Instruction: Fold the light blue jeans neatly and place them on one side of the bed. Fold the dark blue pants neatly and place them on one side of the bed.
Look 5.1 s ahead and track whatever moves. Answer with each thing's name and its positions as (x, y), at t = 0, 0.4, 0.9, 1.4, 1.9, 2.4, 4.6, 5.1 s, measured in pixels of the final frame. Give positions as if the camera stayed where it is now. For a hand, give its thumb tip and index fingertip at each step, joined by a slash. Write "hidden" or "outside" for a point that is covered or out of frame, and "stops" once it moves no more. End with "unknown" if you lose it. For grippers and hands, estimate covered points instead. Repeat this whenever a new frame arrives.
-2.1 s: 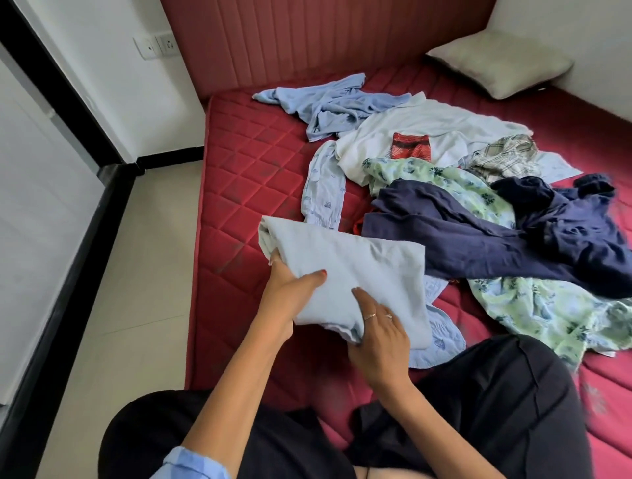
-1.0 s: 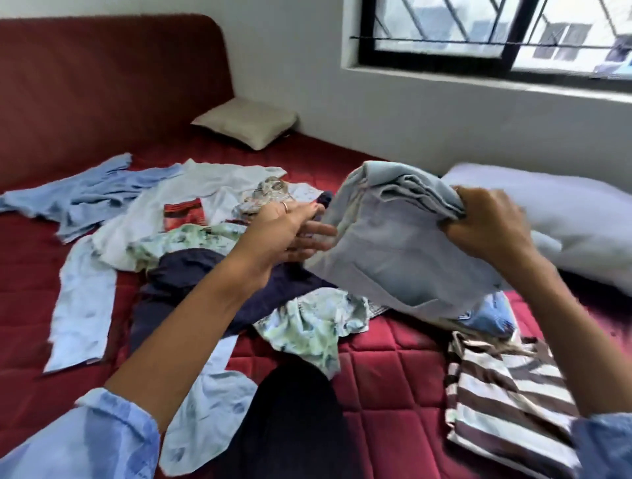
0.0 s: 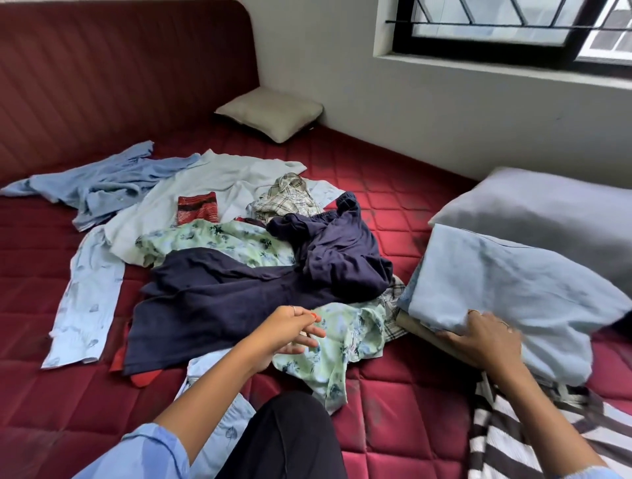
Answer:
light blue jeans: (518, 293) (401, 301) (401, 301) (401, 301) (401, 301) (401, 301) hidden hidden
dark blue pants: (262, 284) (262, 284) (222, 278) (144, 402) (139, 444) (162, 417) hidden hidden
left hand: (316, 313)/(322, 321) (249, 307)/(259, 313) (157, 350)/(172, 360) outside (15, 468)/(21, 454) (200, 317)/(208, 306) unknown
right hand: (439, 330)/(469, 323) (331, 290)/(343, 252) (229, 274)/(237, 279) outside (232, 346)/(252, 324) (199, 355)/(237, 373) unknown

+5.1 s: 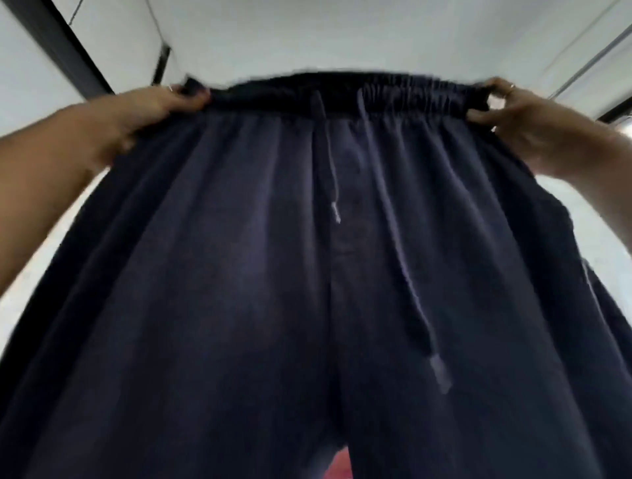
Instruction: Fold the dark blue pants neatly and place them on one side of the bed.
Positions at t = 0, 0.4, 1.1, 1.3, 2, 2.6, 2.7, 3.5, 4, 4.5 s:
dark blue pants: (331, 286) (336, 365) (340, 381) (338, 382) (330, 309) (351, 318) (345, 315) (319, 326) (294, 313) (324, 328)
right hand: (459, 116)/(474, 88) (384, 208)/(386, 204) (341, 217)/(336, 213) (326, 231)/(333, 228) (333, 146)/(330, 140) (341, 147)/(338, 136) (349, 150)/(348, 134) (396, 140)/(396, 123) (412, 115)/(408, 93) (421, 92)/(415, 73)

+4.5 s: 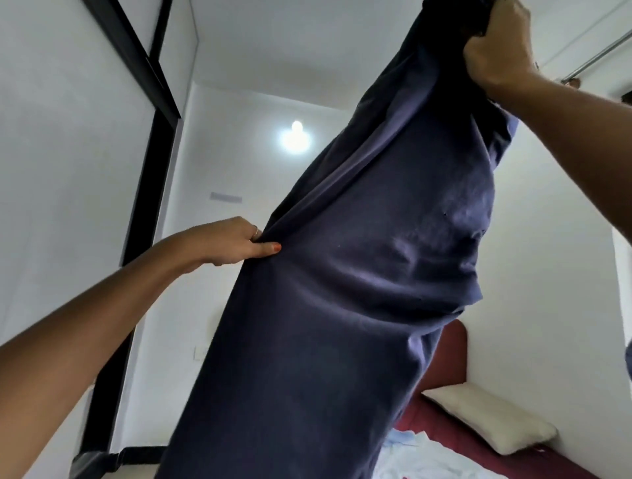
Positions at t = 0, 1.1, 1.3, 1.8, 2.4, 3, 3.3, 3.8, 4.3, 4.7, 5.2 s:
dark blue pants: (360, 262) hidden hidden outside outside outside outside outside outside outside outside

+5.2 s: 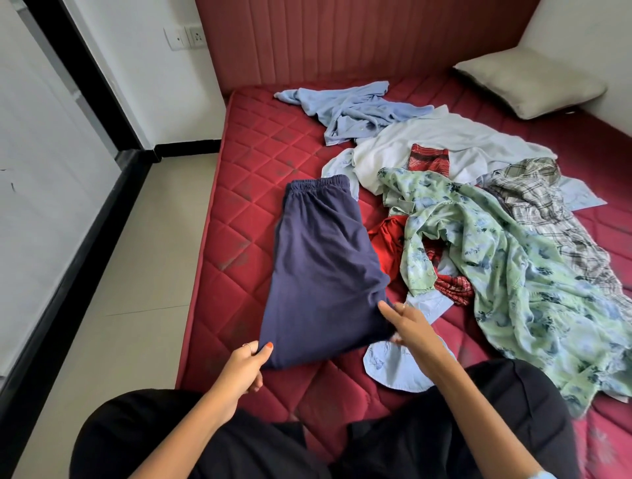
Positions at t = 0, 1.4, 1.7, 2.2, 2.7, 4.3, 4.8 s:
dark blue pants: (324, 277) (330, 139) (347, 180) (339, 308) (346, 357) (377, 343) outside
left hand: (269, 346)/(263, 342) outside outside (285, 195)/(279, 195) (291, 387)/(294, 372) (352, 308)/(350, 304) (538, 290)/(525, 286)
right hand: (377, 305)/(382, 316) outside outside (377, 193)/(375, 193) (419, 364)/(400, 348) (411, 326)/(408, 334) unknown

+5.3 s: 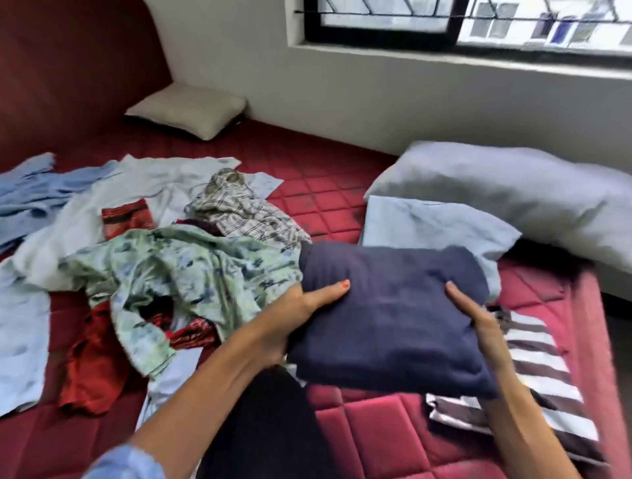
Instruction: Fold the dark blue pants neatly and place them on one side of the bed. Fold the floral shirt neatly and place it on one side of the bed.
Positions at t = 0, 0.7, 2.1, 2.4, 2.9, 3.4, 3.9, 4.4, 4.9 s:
dark blue pants: (393, 316) (438, 245) (430, 234) hidden hidden hidden hidden hidden hidden
green floral shirt: (193, 277) (193, 277) (219, 251) (78, 157) outside outside hidden outside outside
left hand: (350, 287)/(350, 287) (390, 301)/(389, 271) (194, 256)/(198, 261) outside unknown
right hand: (446, 272)/(443, 276) (473, 256)/(475, 260) (274, 185)/(269, 181) (159, 3)/outside unknown

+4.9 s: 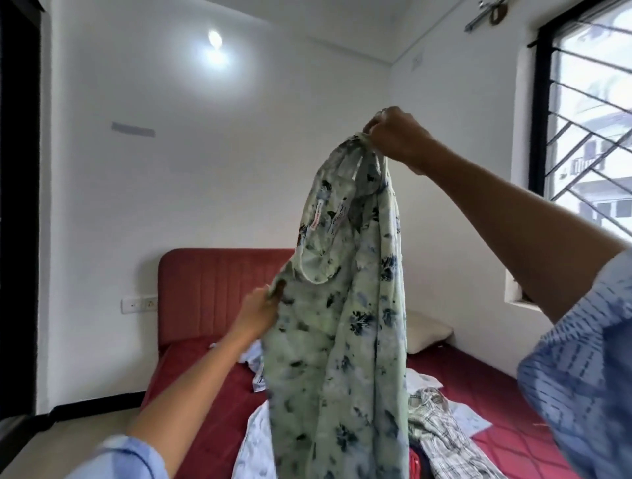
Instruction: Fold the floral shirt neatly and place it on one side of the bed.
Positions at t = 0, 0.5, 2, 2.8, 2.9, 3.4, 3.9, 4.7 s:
green floral shirt: (341, 326) (253, 308) (243, 317) (259, 431) (261, 432) (241, 425) (239, 347) (236, 379)
left hand: (283, 282)/(281, 298) (194, 104)/(185, 105) (132, 182)/(143, 190) (271, 271)/(278, 285) (270, 269)/(274, 294) (254, 258)/(242, 262) (218, 166)/(199, 147) (227, 159)/(195, 132)
right hand: (373, 133)/(368, 142) (374, 203)/(376, 212) (378, 257)/(369, 270) (258, 296)/(257, 306) (254, 306)/(256, 309) (299, 410)/(289, 406) (318, 306)/(330, 280) (331, 425)/(317, 413)

